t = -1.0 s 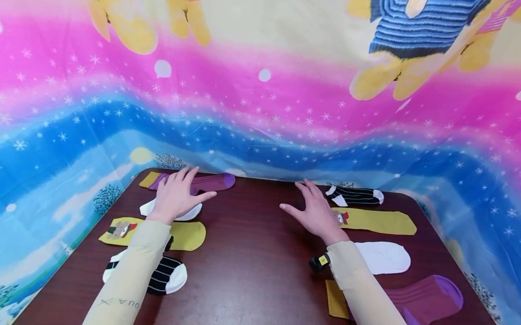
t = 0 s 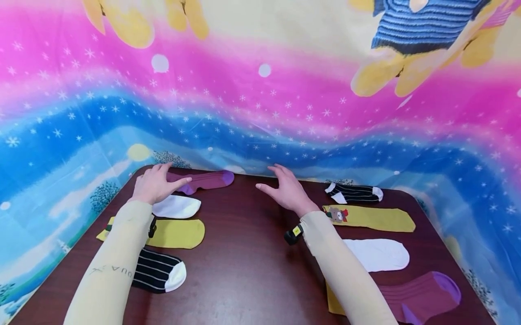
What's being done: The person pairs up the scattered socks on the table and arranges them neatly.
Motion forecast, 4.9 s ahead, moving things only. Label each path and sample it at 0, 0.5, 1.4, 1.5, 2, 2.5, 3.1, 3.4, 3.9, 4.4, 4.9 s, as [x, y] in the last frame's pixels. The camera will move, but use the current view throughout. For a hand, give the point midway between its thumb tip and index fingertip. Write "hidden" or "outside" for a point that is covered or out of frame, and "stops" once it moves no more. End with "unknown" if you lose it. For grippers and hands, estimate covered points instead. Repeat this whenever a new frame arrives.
purple sock with mustard cuff: [190, 181] [190, 181] [193, 179] [194, 181] [199, 188] [209, 194] [214, 195] [221, 192] [230, 193] [237, 192] [244, 193]
left hand: [181, 171] [176, 175] [175, 184] [176, 186] [184, 194] [184, 189] [194, 185] [200, 181] [218, 178] [225, 175] [231, 174]
right hand: [265, 176] [253, 175] [234, 185] [235, 187] [237, 191] [236, 192] [238, 189] [236, 188] [232, 190] [236, 189] [242, 197]

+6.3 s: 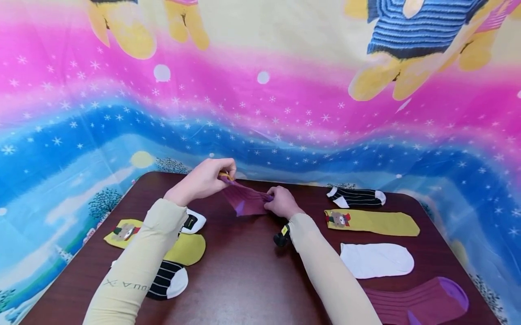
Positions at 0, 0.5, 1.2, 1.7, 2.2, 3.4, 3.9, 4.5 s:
purple sock with mustard cuff: [245, 200] [250, 195] [260, 195] [266, 195] [271, 191] [276, 196] [273, 196] [273, 198]
left hand: [231, 180] [228, 180] [231, 191] [228, 197] [230, 186] [232, 180] [229, 179] [229, 183]
right hand: [268, 202] [284, 195] [304, 186] [315, 184] [321, 182] [326, 182] [321, 186] [320, 192]

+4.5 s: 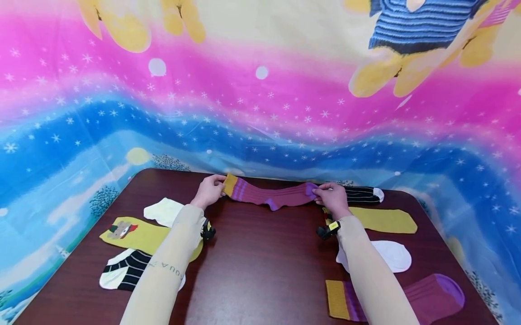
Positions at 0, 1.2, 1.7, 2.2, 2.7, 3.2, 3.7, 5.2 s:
left hand: [227, 181] [228, 188] [228, 188] [227, 192] [228, 184] [234, 176] [242, 176] [254, 186]
right hand: [319, 189] [321, 189] [318, 191] [317, 192] [314, 186] [313, 180] [311, 182] unknown

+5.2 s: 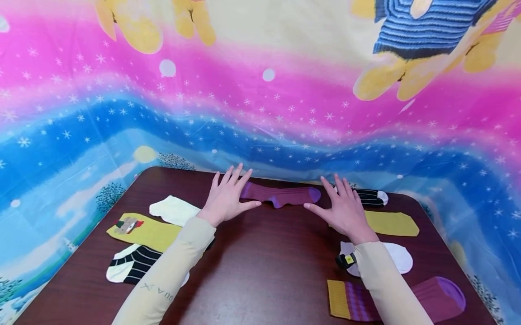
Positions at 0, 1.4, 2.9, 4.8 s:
left hand: [258, 186] [273, 203] [299, 231] [345, 292]

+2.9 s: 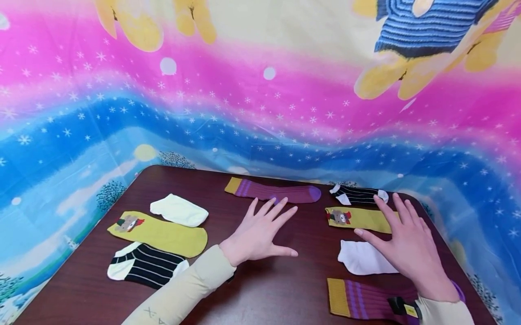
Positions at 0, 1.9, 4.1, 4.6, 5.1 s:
purple sock with mustard cuff: [385, 300] [385, 300] [397, 299] [390, 293] [383, 281]
left hand: [300, 230] [345, 290] [336, 296] [333, 282] [329, 273]

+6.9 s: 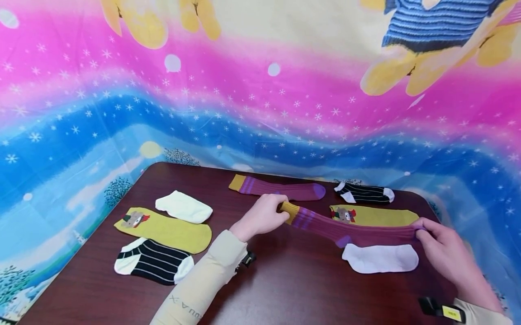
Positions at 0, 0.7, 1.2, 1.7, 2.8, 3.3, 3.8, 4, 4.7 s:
purple sock with mustard cuff: [349, 233] [331, 218] [323, 206] [315, 199] [300, 193] [295, 189] [289, 187] [287, 187] [282, 189]
left hand: [290, 214] [272, 199] [266, 186] [260, 179] [249, 176] [244, 174] [241, 170] stops
right hand: [417, 230] [394, 216] [387, 205] [376, 196] [358, 189] [349, 183] [339, 179] [336, 179] [331, 181]

